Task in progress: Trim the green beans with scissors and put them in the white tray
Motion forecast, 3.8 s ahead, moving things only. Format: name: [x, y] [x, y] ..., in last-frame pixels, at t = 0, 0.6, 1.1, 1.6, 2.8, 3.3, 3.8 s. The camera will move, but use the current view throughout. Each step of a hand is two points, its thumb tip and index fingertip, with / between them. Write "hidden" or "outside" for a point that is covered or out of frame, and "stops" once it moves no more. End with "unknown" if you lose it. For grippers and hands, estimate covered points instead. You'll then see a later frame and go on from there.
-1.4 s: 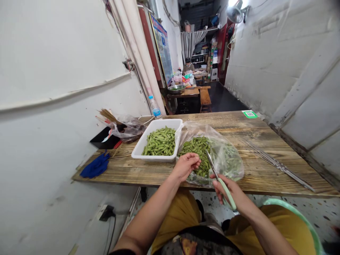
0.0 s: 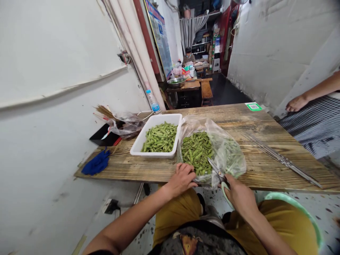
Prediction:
scissors with pale green handles: [223, 179] [226, 160] [238, 168] [239, 180] [258, 156] [265, 160] [266, 161]
clear plastic bag of green beans: [209, 152] [210, 141] [208, 148] [210, 146] [212, 145] [212, 146] [216, 150]
left hand: [197, 185]/[193, 177] [195, 141]/[195, 144] [191, 184]/[191, 181] [190, 162]/[198, 150] [223, 158]/[234, 156] [227, 154]/[233, 154] [202, 152]/[210, 135]
right hand: [224, 186]/[225, 175] [228, 159]/[228, 154] [232, 165]/[233, 157] [230, 179]/[228, 174] [250, 157]/[250, 154] [256, 163]/[256, 159] [258, 163]/[256, 159]

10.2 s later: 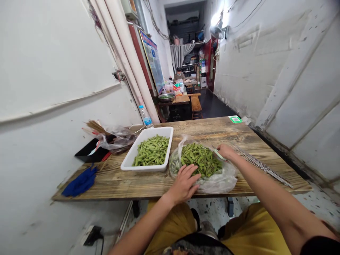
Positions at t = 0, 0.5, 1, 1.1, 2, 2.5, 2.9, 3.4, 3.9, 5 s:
scissors with pale green handles: [219, 153] [232, 152] [225, 166] [220, 167] [218, 177] [220, 182] [223, 192] [233, 192] [233, 189] [222, 192]
green bean pod: hidden hidden [202, 157] [199, 158] [195, 163] [202, 170] [205, 177] hidden hidden hidden
green bean pod: hidden hidden hidden hidden hidden hidden hidden hidden [213, 157] [206, 176]
left hand: [198, 185]/[202, 175] [212, 154]/[211, 157] [206, 157]/[205, 155] [203, 159]/[202, 157] [200, 163]/[197, 162] [205, 169]/[202, 177] [209, 179]/[203, 185] [206, 159]/[209, 159] [212, 159]/[212, 160] [211, 177]/[207, 178]
right hand: [213, 150]/[216, 153] [224, 150]/[223, 154] [220, 166]/[220, 163] [215, 168]/[217, 165] [211, 180]/[214, 183] [215, 188]/[215, 177] [219, 196]/[219, 190] [227, 190]/[230, 200] [227, 184]/[231, 195] [215, 193]/[222, 202]

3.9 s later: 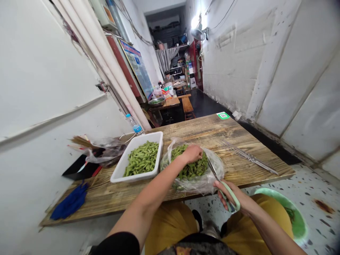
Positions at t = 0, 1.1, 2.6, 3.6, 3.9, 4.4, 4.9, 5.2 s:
scissors with pale green handles: [220, 183] [211, 188] [217, 187] [231, 189] [210, 180] [201, 178] [197, 179] [201, 182]
green bean pod: [201, 155] [195, 175] [171, 160] hidden hidden hidden hidden hidden
green bean pod: hidden hidden hidden hidden [189, 157] [182, 162] stops
left hand: [201, 157]/[201, 158] [199, 175]/[197, 177] [172, 159]/[170, 156] [201, 152]/[200, 154] [191, 158]/[192, 160] [185, 162]/[186, 161] [187, 164]/[186, 164] [187, 164]/[186, 164]
right hand: [213, 180]/[218, 190] [203, 191]/[212, 198] [211, 178]/[212, 188] [225, 188]/[221, 189] [203, 178]/[205, 186] [192, 174]/[200, 186] [190, 176]/[195, 184] [193, 181]/[199, 189]

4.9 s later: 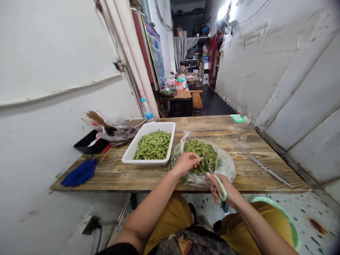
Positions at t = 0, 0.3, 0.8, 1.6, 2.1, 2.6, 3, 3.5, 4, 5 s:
scissors with pale green handles: [212, 177] [216, 181] [219, 180] [223, 182] [226, 183] [221, 190] [218, 188] [218, 186] [226, 188] [219, 192]
green bean pod: [199, 159] [199, 159] [202, 162] [204, 168] [203, 162] [201, 163] [200, 160] [203, 163] [202, 163] [194, 169]
left hand: [202, 160]/[200, 160] [204, 160]/[201, 160] [206, 162]/[205, 165] [208, 171]/[207, 172] [202, 157]/[201, 158] [197, 152]/[205, 156] [196, 152]/[201, 151] [195, 153]/[208, 154] [206, 164]/[204, 163] [196, 164]/[194, 164]
right hand: [206, 173]/[208, 181] [209, 179]/[212, 187] [212, 184]/[212, 181] [219, 187]/[217, 181] [219, 185]/[214, 180] [214, 189]/[212, 192] [211, 188]/[211, 194] [214, 185]/[211, 191] [228, 179]/[216, 191] [218, 187]/[207, 192]

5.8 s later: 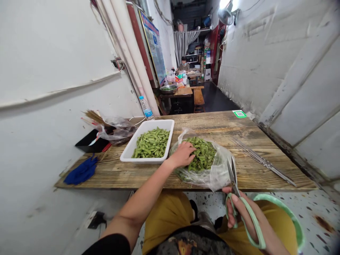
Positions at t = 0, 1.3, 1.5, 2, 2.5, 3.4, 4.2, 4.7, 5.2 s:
scissors with pale green handles: [238, 198] [211, 176] [210, 176] [212, 184] [213, 182] [211, 182] [211, 182] [217, 183] [217, 182]
green bean pod: hidden [201, 155] [201, 160] [184, 151] hidden hidden hidden hidden hidden
green bean pod: hidden hidden hidden hidden [199, 152] [199, 169] [203, 166] hidden hidden
left hand: [195, 156]/[199, 152] [201, 151]/[201, 160] [202, 156]/[202, 165] [186, 145]/[188, 149] [200, 154]/[200, 153] [205, 164]/[201, 168] [205, 162]/[202, 165] [200, 150]/[201, 151] [208, 158]/[206, 162]
right hand: [229, 195]/[223, 192] [203, 173]/[205, 182] [202, 176]/[206, 185] [213, 176]/[206, 183] [210, 177]/[207, 185] [202, 179]/[208, 188] [208, 175]/[203, 182] [216, 177]/[209, 183] [213, 178]/[213, 189]

